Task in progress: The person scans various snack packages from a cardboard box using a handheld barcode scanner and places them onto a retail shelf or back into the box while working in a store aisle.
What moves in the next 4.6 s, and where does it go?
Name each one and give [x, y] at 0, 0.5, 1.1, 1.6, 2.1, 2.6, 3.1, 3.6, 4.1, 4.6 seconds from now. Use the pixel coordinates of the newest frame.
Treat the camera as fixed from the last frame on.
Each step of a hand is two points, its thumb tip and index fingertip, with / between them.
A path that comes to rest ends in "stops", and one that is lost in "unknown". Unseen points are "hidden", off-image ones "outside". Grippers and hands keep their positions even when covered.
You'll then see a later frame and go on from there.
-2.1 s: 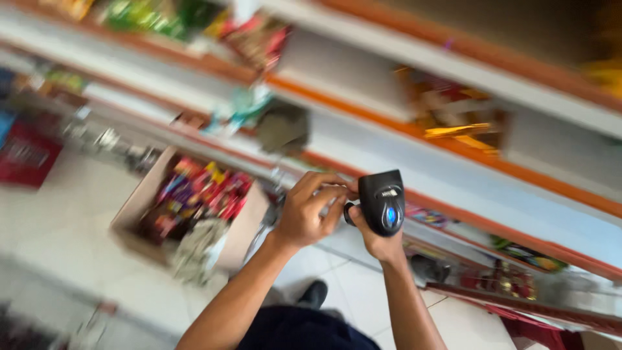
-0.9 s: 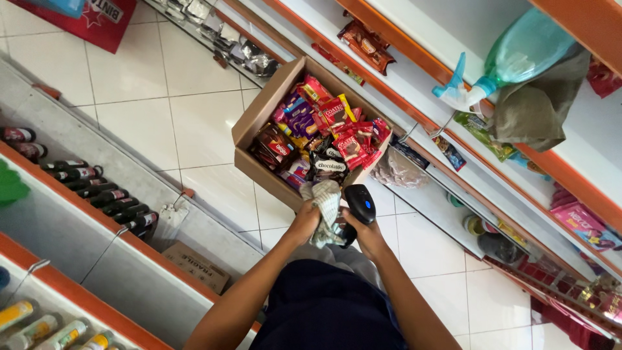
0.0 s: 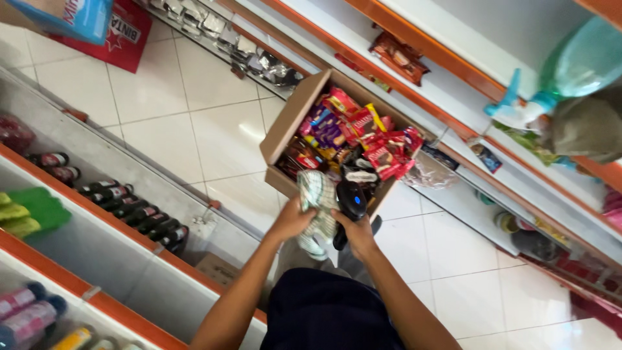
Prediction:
black handheld barcode scanner: [350, 201] [326, 185] [365, 222] [363, 231] [367, 232] [389, 232] [481, 275] outside outside outside
green and white checkered cloth: [316, 212] [294, 168] [281, 173] stops
black Chocolatos wafer pack: [361, 176] [361, 176] [355, 176] [360, 173] [345, 175] [364, 205] [474, 276] outside outside outside
left hand: [317, 210]/[320, 192] [289, 193]/[292, 175] [339, 186]/[325, 164] [351, 181]/[339, 167] [331, 185]/[320, 175] [335, 218]/[339, 207] [430, 254]/[438, 208] [535, 322]/[541, 290] [577, 341]/[570, 303] outside/[617, 342]
right hand: [332, 212]/[335, 207] [308, 197]/[311, 196] [349, 221]/[350, 218] [345, 230]/[346, 227] [348, 230]/[349, 228] [378, 227]/[371, 225] [439, 262]/[458, 263] [550, 336]/[566, 331] outside outside

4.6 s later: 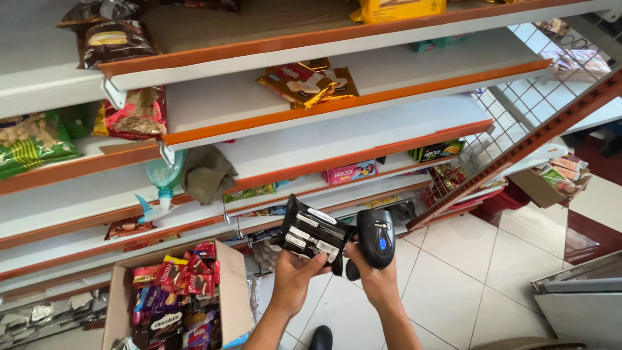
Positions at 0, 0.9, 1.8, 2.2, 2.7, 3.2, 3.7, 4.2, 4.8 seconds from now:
black handheld barcode scanner: [375, 238] [305, 265] [412, 204] [462, 168] [484, 128] [451, 114] [435, 48] outside [368, 52]
black Chocolatos wafer pack: [315, 234] [263, 226] [349, 222] [400, 153] [404, 124] [360, 110] [350, 28] [344, 8] outside
left hand: [322, 255]/[316, 237] [273, 238]/[267, 226] [328, 205]/[326, 197] [372, 154]/[366, 153] [357, 135]/[364, 139] [309, 126]/[317, 128] [326, 73]/[308, 54] [309, 13]/outside [316, 54]/[305, 26]
right hand: [348, 247]/[355, 237] [282, 277]/[280, 274] [401, 215]/[388, 205] [424, 175]/[439, 151] [446, 137]/[458, 129] [415, 126]/[420, 115] [392, 67]/[401, 52] [398, 19]/outside [360, 77]/[379, 20]

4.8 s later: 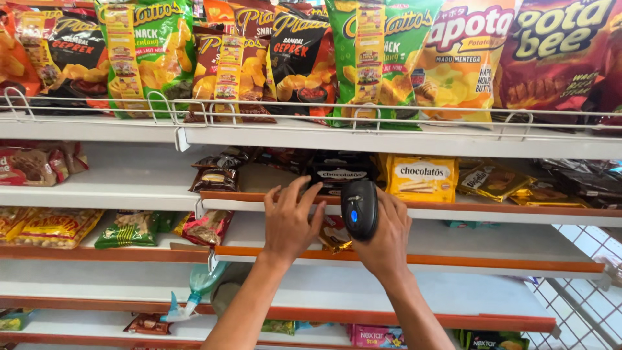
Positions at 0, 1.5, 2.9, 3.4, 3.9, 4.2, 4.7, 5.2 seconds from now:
black handheld barcode scanner: [359, 209] outside outside outside outside outside outside outside
black Chocolatos wafer pack: outside outside outside outside outside outside outside [213, 348]
left hand: [322, 203]/[318, 186] outside outside outside outside outside outside outside
right hand: [353, 225]/[366, 191] outside outside outside outside outside outside outside

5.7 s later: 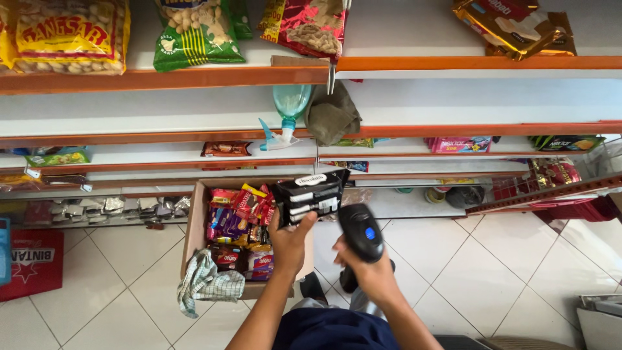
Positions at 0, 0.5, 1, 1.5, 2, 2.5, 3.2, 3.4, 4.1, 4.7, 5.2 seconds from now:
black handheld barcode scanner: [361, 232] [422, 196] [472, 168] outside outside outside outside outside outside outside [601, 85]
black Chocolatos wafer pack: [310, 195] [368, 227] [431, 217] [578, 114] outside outside outside outside outside outside outside
left hand: [311, 214]/[297, 198] [359, 256]/[355, 230] [393, 191]/[390, 153] [517, 123]/[494, 90] outside outside outside outside outside outside [569, 76]/[572, 65]
right hand: [337, 253]/[337, 248] [404, 206]/[403, 195] [444, 188]/[448, 170] [597, 162]/[586, 143] outside outside outside outside outside outside [547, 76]/[582, 43]

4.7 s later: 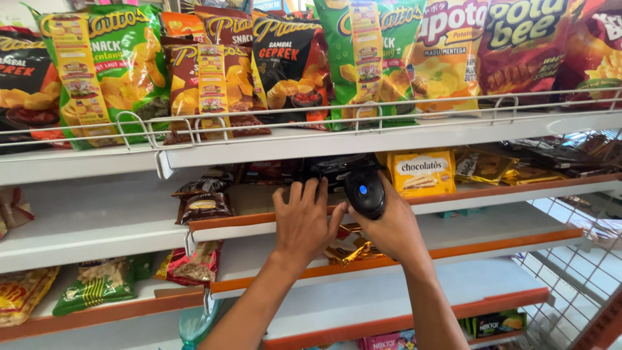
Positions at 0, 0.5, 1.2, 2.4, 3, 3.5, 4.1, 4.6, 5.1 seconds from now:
black handheld barcode scanner: [365, 192] [370, 262] outside outside outside outside outside outside outside
left hand: [345, 206]/[323, 181] [317, 267]/[314, 260] outside outside outside outside outside outside outside
right hand: [351, 208]/[372, 172] [339, 262]/[347, 240] outside outside outside outside outside outside outside

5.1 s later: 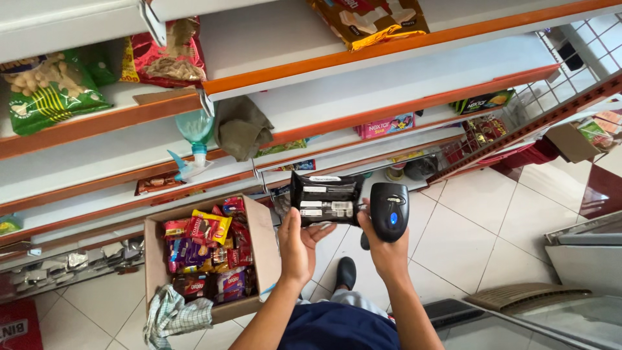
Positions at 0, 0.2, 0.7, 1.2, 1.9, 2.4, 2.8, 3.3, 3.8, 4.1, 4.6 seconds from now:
black handheld barcode scanner: [389, 211] [394, 211] [400, 206] [400, 203] [389, 207] [342, 236] [363, 217] [360, 207] [289, 235] [260, 249] [244, 261]
black Chocolatos wafer pack: [327, 199] [334, 201] [340, 203] [339, 204] [314, 191] [299, 188] [306, 219] [322, 243] [260, 272] [245, 281] [230, 289]
left hand: [293, 210]/[312, 203] [290, 210]/[321, 202] [331, 218]/[330, 206] [346, 226]/[344, 219] [324, 215]/[322, 209] [312, 209]/[307, 200] [311, 223]/[301, 208] [278, 240]/[277, 210] [239, 262]/[235, 245] [209, 274]/[205, 269] [199, 297]/[197, 296]
right hand: [362, 216]/[368, 205] [365, 216]/[372, 206] [367, 218]/[380, 205] [364, 213]/[377, 200] [366, 214]/[368, 203] [324, 256]/[326, 254] [340, 230]/[338, 225] [335, 226]/[338, 211] [273, 259]/[278, 239] [252, 278]/[258, 265] [235, 287]/[238, 279]

